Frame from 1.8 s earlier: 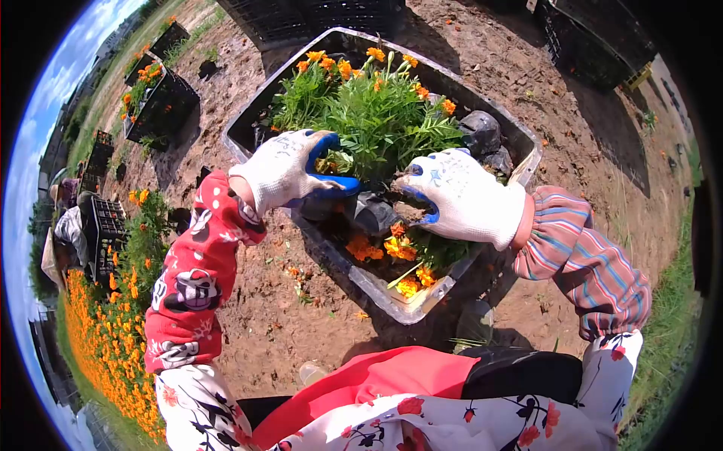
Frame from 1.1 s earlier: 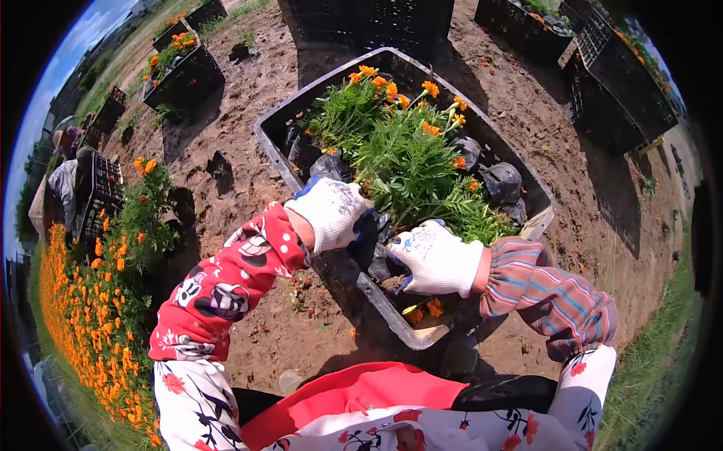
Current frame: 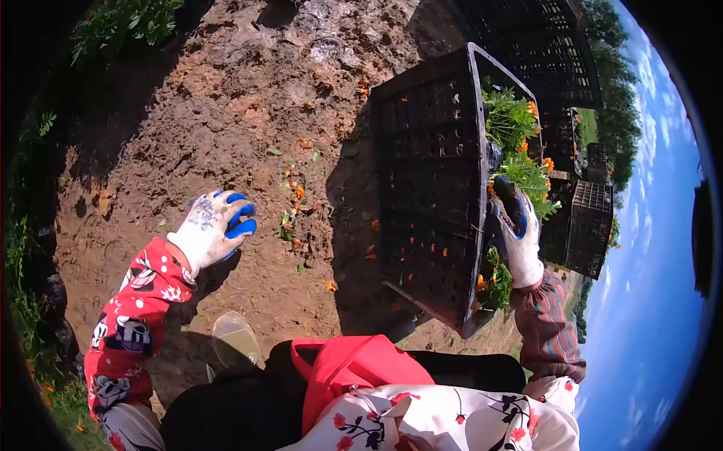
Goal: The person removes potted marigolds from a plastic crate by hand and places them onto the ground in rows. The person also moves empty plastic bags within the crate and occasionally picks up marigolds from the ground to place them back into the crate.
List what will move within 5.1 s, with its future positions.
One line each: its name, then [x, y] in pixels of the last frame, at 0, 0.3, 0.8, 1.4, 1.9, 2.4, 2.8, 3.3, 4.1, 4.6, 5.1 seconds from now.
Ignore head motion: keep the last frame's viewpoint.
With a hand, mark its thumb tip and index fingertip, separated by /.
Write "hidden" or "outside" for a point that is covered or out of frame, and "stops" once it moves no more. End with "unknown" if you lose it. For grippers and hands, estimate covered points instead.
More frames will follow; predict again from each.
small orange marigold in black bag: hidden hidden hidden [536, 207] [566, 285] [557, 283] [526, 264] [521, 232] [512, 268] hidden hidden
left hand: [248, 228]/[249, 209] [269, 233]/[272, 218] [264, 261]/[273, 240] [516, 209]/[524, 192] [504, 183]/[503, 167] [515, 174]/[526, 154] [250, 220]/[256, 195] [257, 262]/[261, 244] [260, 300]/[265, 280] [256, 304]/[260, 282] [85, 271]/[78, 268]
right hand: [494, 204]/[502, 182] [484, 185]/[488, 161] [497, 182]/[501, 166] [515, 225]/[515, 205] [566, 273]/[567, 260] [555, 273]/[551, 256] [489, 282]/[503, 246] [485, 265]/[501, 233] [481, 300]/[496, 264] [497, 231]/[501, 201] [489, 202]/[493, 185]

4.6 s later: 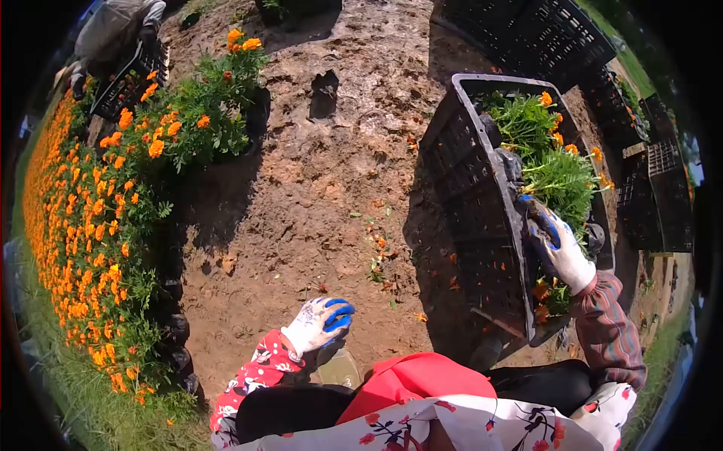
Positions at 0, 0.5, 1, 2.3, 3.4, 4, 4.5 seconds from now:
budding marigold in black bag: hidden [147, 306] [165, 321] [240, 291] [265, 292] [263, 292] [249, 278]
left hand: [345, 326]/[348, 310] [210, 310]/[204, 308] [179, 309]/[170, 311] [233, 285]/[224, 277] [246, 288]/[242, 274] [239, 288]/[235, 274] [231, 290]/[224, 281]
right hand: [533, 232]/[529, 203] [542, 208]/[543, 190] [429, 224]/[418, 188] [295, 286]/[287, 276] [305, 305]/[295, 294] [314, 290]/[322, 285] [334, 283]/[326, 266]

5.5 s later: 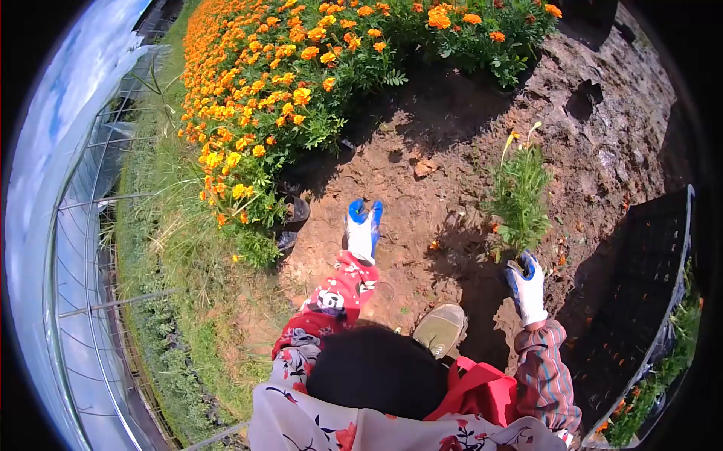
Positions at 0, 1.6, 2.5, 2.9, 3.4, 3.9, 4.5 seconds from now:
budding marigold in black bag: [519, 220] [584, 235] [584, 235] [659, 237] [636, 402] [647, 404] hidden
golden marigold in black bag: [265, 186] [488, 178] [555, 253] [645, 268] [631, 438] hidden hidden
left hand: [373, 210]/[361, 207] [456, 208]/[463, 193] [526, 231]/[530, 218] [601, 270]/[600, 265] [621, 411]/[625, 397] [608, 405]/[624, 394] [621, 380]/[647, 378]
right hand: [508, 267]/[521, 252] [535, 309]/[542, 273] [610, 428]/[619, 420] unknown

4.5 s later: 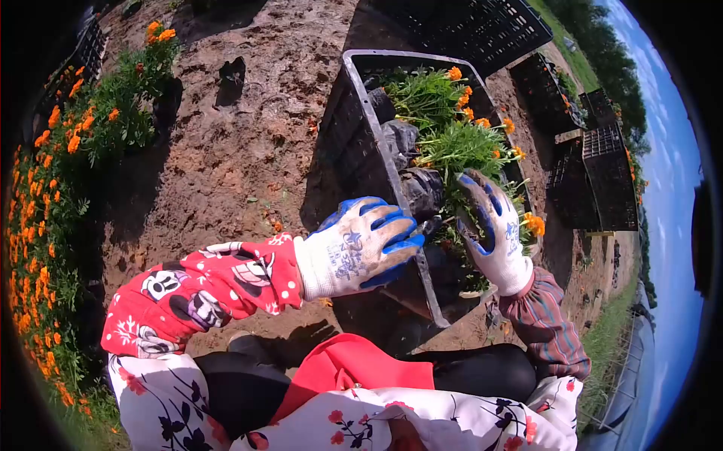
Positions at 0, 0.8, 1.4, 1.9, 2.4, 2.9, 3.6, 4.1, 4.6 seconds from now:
yellow-orange marigold in black bag: hidden hidden hidden hidden [80, 377] [91, 374] [117, 329] [185, 250] [206, 236]
left hand: [386, 270]/[416, 240] [264, 290]/[270, 276] [269, 303]/[275, 288] [238, 292]/[236, 269] [140, 355]/[133, 364] [127, 378]/[117, 384] [146, 286]/[138, 272] [199, 263]/[204, 245] [208, 255]/[218, 242]
right hand: [458, 219]/[458, 181] [402, 156]/[402, 148] [400, 164]/[401, 152] [401, 157]/[402, 138] [441, 153]/[441, 134] [419, 155]/[416, 135] [391, 154]/[389, 136] [299, 217]/[293, 175] [425, 198]/[435, 154]

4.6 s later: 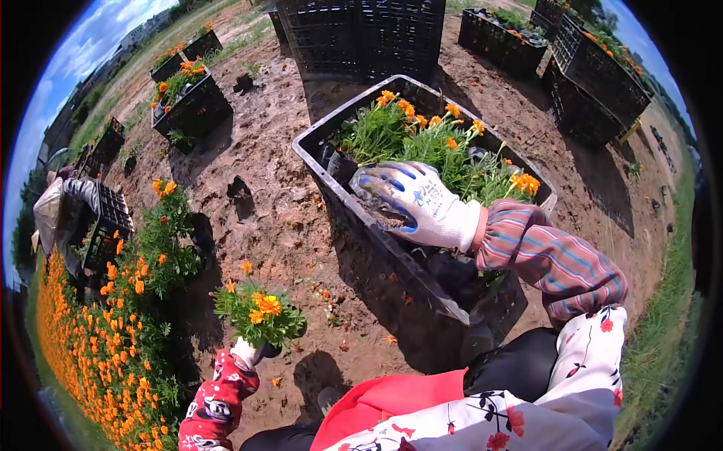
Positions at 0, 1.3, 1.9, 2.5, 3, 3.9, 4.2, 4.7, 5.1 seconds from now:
yellow-orange marigold in black bag: [262, 319] [404, 140] [376, 125] stops
orange marigold in black bag: hidden hidden hidden [178, 388] [166, 367] [185, 209] [423, 140] [396, 141] [396, 141]
left hand: [270, 332]/[276, 322] [393, 151]/[375, 125] [273, 288]/[266, 278] [193, 381]/[195, 399] [183, 375]/[177, 372] [226, 206]/[243, 214] [411, 169]/[403, 157] [279, 259]/[272, 248] [180, 336]/[171, 352]
right hand: [382, 223]/[364, 187] [458, 89]/[458, 83] [337, 147]/[351, 116] [381, 131]/[377, 114] [382, 134]/[381, 116] [371, 123]/[376, 115] [435, 200]/[422, 194] [392, 181]/[385, 151] [368, 174]/[372, 158]

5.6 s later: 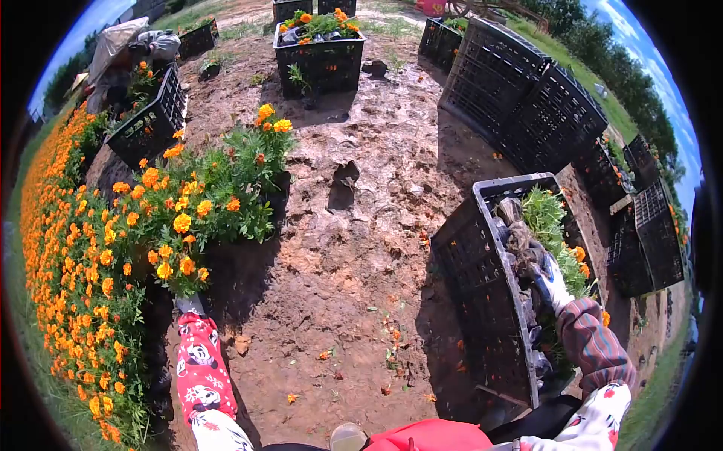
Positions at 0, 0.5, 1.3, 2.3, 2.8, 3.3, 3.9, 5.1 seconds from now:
golden marigold in black bag: [183, 271] [407, 250] [559, 310] stops
bushy orange marigold in black bag: [232, 214] [232, 214] [232, 214] [226, 221] [262, 247] [446, 340] [468, 370] [378, 372]
left hand: [192, 276]/[187, 272] [409, 304]/[408, 291] [508, 297]/[509, 274] [257, 228]/[238, 225] [285, 263]/[289, 265] [403, 365]/[407, 359] [381, 376]/[386, 369] [336, 350]/[343, 336]
right hand: [528, 270]/[531, 246] [586, 245]/[578, 227] [559, 326]/[564, 297] [542, 330]/[550, 307] [543, 313]/[552, 294] [500, 376]/[503, 353] [454, 374]/[452, 341] [476, 357]/[467, 331]

